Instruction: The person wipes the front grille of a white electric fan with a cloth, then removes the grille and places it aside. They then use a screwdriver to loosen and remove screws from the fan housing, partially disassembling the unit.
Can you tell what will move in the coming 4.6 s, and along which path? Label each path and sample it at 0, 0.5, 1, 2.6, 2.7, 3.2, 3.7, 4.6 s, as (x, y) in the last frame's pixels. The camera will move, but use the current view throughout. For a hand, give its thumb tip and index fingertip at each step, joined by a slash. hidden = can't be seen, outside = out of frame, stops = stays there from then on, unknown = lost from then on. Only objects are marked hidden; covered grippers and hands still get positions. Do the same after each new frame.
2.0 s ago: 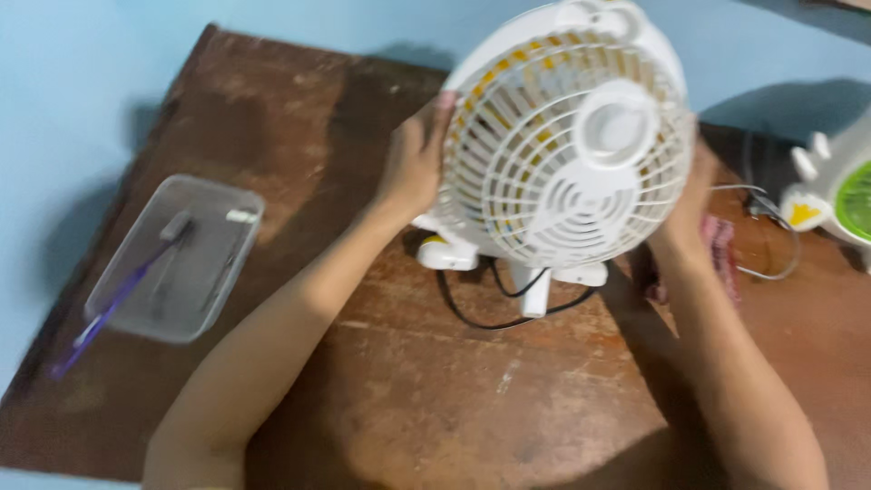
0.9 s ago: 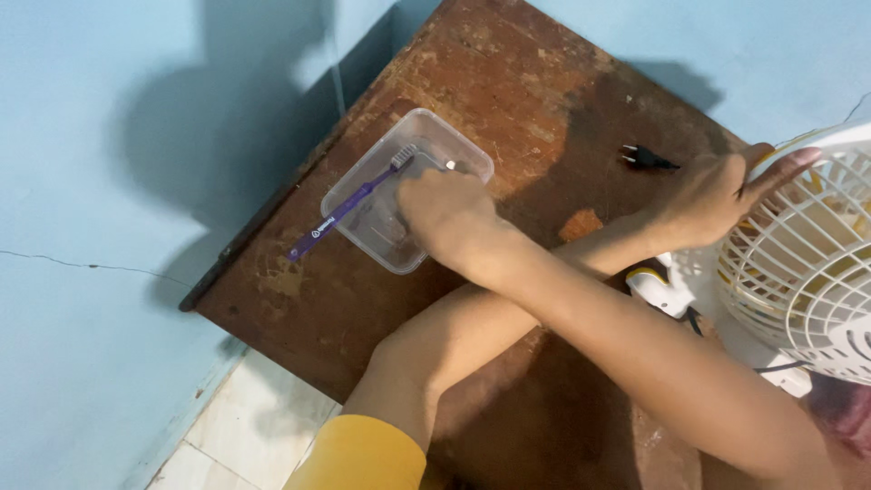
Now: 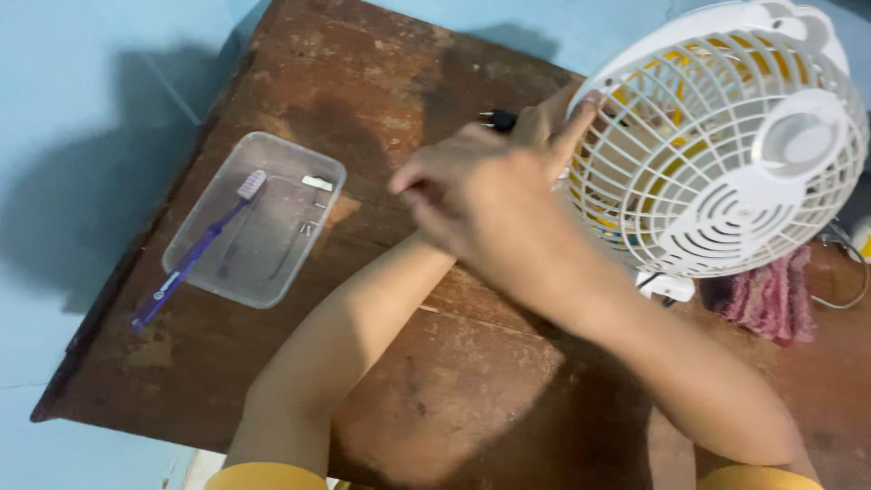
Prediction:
white and yellow electric fan: (710, 152) (688, 181) (683, 175) (704, 170) (693, 169) (646, 159) (649, 149) (687, 154)
pink and red striped cloth: (762, 295) (762, 295) (762, 295) (762, 295) (762, 295) (762, 295) outside (731, 305)
red and black screwdriver: hidden hidden hidden hidden hidden hidden (808, 294) (842, 277)
small metal screw: hidden (643, 68) (612, 81) hidden hidden hidden hidden hidden
left hand: (587, 116)/(604, 98) (597, 103)/(604, 74) (597, 97)/(607, 72) (601, 99)/(600, 86) (595, 91)/(600, 82) (555, 79)/(563, 78) (569, 68)/(569, 101) (590, 97)/(583, 86)
right hand: (422, 203)/(409, 188) (661, 59)/(651, 41) (635, 75)/(614, 73) (803, 41)/(812, 29) (870, 93)/outside (859, 283)/(866, 262) outside (844, 290)/(847, 269)

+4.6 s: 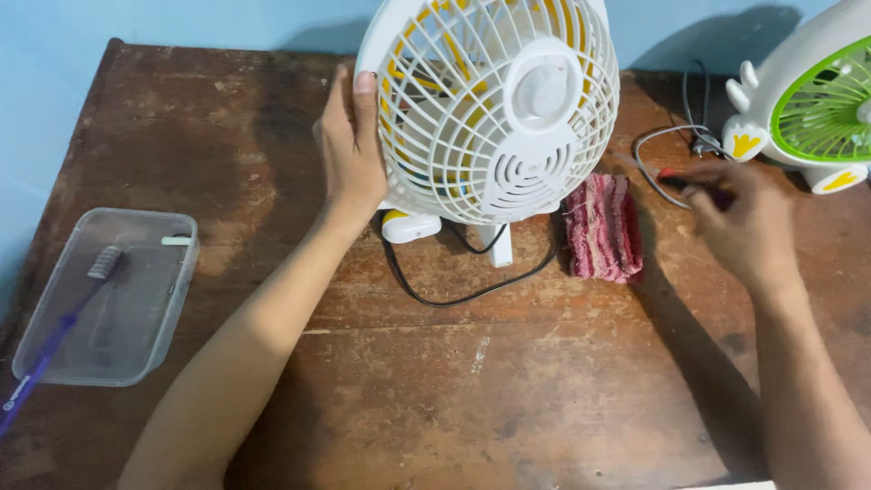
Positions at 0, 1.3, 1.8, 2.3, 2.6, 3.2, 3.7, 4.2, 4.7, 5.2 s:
white and yellow electric fan: (487, 112) (476, 110) (471, 109) (468, 103) (474, 102) (470, 94) (470, 97) (471, 95) (467, 95) (465, 85)
red and black screwdriver: (687, 185) (436, 67) (436, 65) (428, 67) (432, 67) (413, 89) (418, 43) (419, 44) (406, 48) (426, 43)
right hand: (694, 197)/(694, 176) (441, 81)/(475, 31) (451, 82)/(483, 38) (443, 88)/(471, 40) (449, 80)/(482, 38) (423, 108)/(443, 64) (434, 45)/(461, 10) (434, 46)/(463, 13) (419, 67)/(435, 18) (459, 70)/outside

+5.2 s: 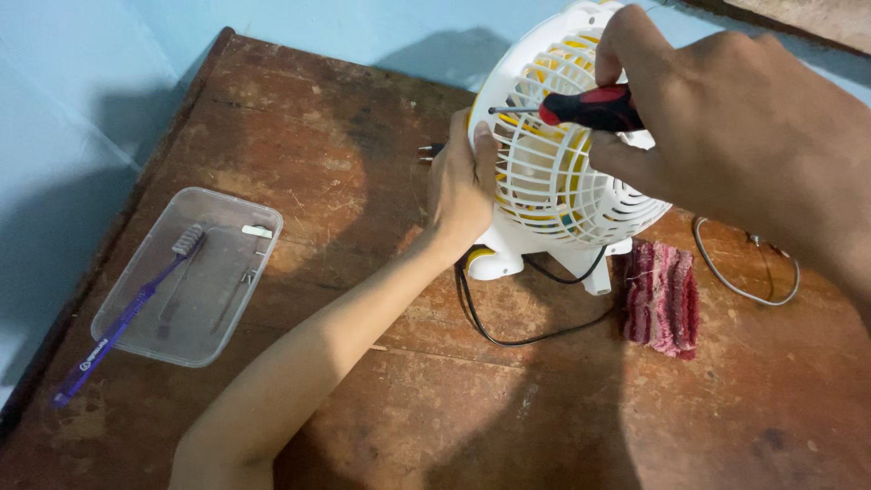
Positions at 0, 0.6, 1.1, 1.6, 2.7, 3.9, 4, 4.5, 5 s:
white and yellow electric fan: (572, 143) (559, 149) (557, 155) (543, 155) (555, 145) (576, 132) stops
red and black screwdriver: (578, 110) (532, 113) (535, 101) (520, 112) (550, 119) (568, 140) (563, 138) (559, 144) (566, 140)
right hand: (597, 137)/(631, 71) (553, 123)/(635, 121) (542, 114)/(579, 71) (513, 135)/(525, 45) (542, 138)/(564, 59) (577, 162)/(602, 129) (577, 162)/(602, 138) (591, 153)/(590, 131) (574, 156)/(612, 144)

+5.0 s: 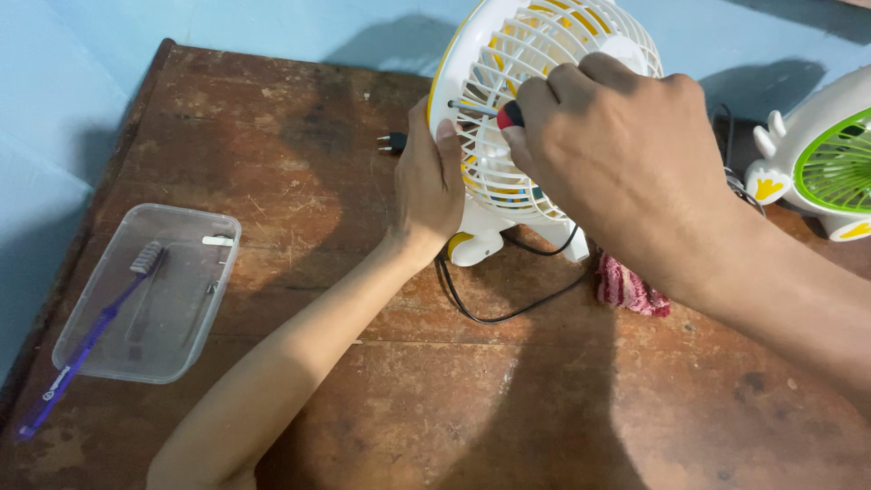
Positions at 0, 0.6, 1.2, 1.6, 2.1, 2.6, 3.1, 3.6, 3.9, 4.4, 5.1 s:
white and yellow electric fan: (533, 112) (533, 104) (534, 107) (533, 111) (534, 107) (537, 118) (547, 109) (550, 109) (557, 111) stops
red and black screwdriver: (510, 117) (498, 118) (484, 111) (514, 118) (474, 116) (496, 121) (485, 128) (492, 132) (508, 141) (531, 160) (533, 159)
left hand: (443, 122)/(442, 90) (441, 121)/(440, 90) (440, 123)/(438, 92) (445, 126)/(440, 91) (445, 126)/(439, 95) (448, 129)/(441, 93) (453, 133)/(447, 98) (452, 129)/(445, 96) (453, 131)/(444, 98) (455, 136)/(444, 99) (456, 139)/(453, 105)
right hand: (521, 133)/(557, 116) (526, 135)/(537, 103) (542, 131)/(537, 110) (512, 131)/(558, 119) (533, 135)/(533, 98) (514, 128)/(560, 145) (535, 176)/(539, 139) (558, 177)/(547, 141) (575, 187)/(558, 155) (536, 178)/(570, 158) (551, 179)/(582, 174)

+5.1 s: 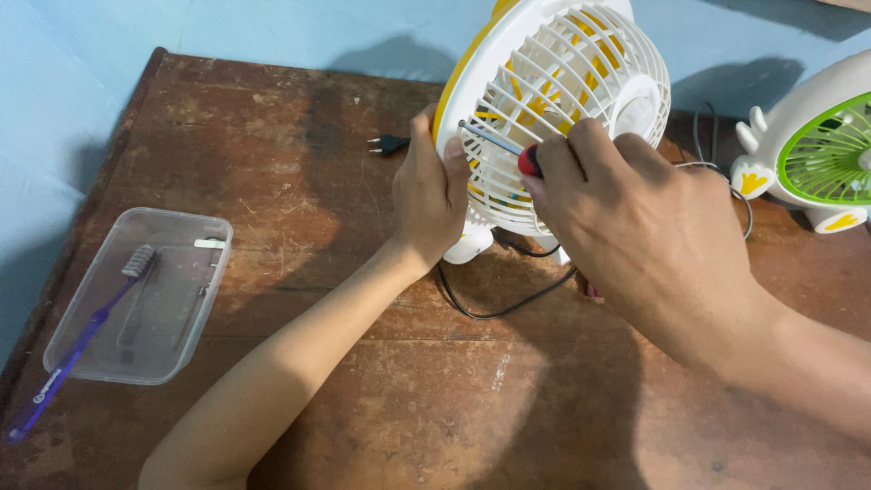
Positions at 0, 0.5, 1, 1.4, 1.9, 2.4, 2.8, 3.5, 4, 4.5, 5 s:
white and yellow electric fan: (551, 114) (552, 115) (552, 117) (554, 117) (551, 118) (540, 123) (538, 123) (544, 122) (546, 114) (593, 104) (611, 112)
red and black screwdriver: (531, 159) (537, 160) (539, 162) (539, 157) (545, 144) (545, 127) (536, 137) (543, 138) (515, 116) (513, 170) (547, 209)
left hand: (454, 142)/(450, 109) (454, 141)/(448, 106) (453, 139)/(449, 107) (458, 140)/(450, 104) (455, 140)/(446, 107) (459, 142)/(450, 104) (458, 144)/(448, 107) (456, 142)/(447, 108) (451, 136)/(453, 102) (495, 146)/(510, 123) (518, 176)/(532, 137)
right hand: (549, 179)/(579, 173) (546, 188)/(590, 181) (550, 185)/(597, 183) (557, 182)/(590, 173) (563, 172)/(602, 150) (618, 136)/(612, 126) (628, 135)/(592, 110) (562, 185)/(551, 100) (511, 151)/(532, 102) (540, 149)/(549, 146) (569, 172)/(580, 178)

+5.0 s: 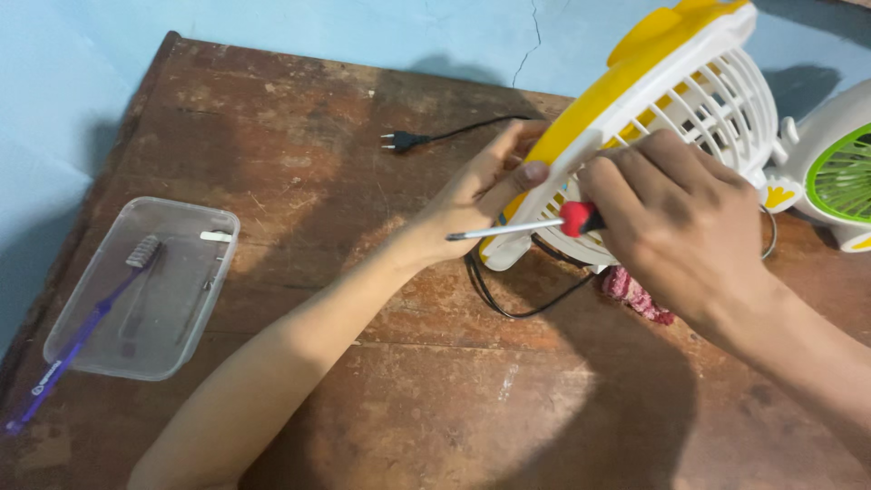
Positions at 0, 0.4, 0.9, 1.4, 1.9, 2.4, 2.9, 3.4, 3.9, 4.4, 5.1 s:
white and yellow electric fan: (646, 120) (645, 119) (609, 128) (608, 130) (595, 126) stops
red and black screwdriver: (574, 218) (570, 197) (623, 184) (597, 178) (597, 164) (589, 166) (599, 166) (596, 162) (607, 165) (604, 181) (601, 174)
left hand: (546, 182)/(560, 142) (555, 190)/(553, 120) (503, 143)/(494, 83) (513, 157)/(492, 88) (508, 147)/(486, 83) (513, 153)/(491, 88) stops
right hand: (600, 180)/(612, 187) (592, 173)/(604, 173) (634, 208)/(640, 165) (630, 227)/(587, 154) (636, 204)/(590, 150) (613, 207)/(582, 151) (595, 196)/(633, 148) (602, 188)/(626, 154) (607, 208)/(633, 157) (616, 201)/(644, 170) (601, 198)/(650, 193)

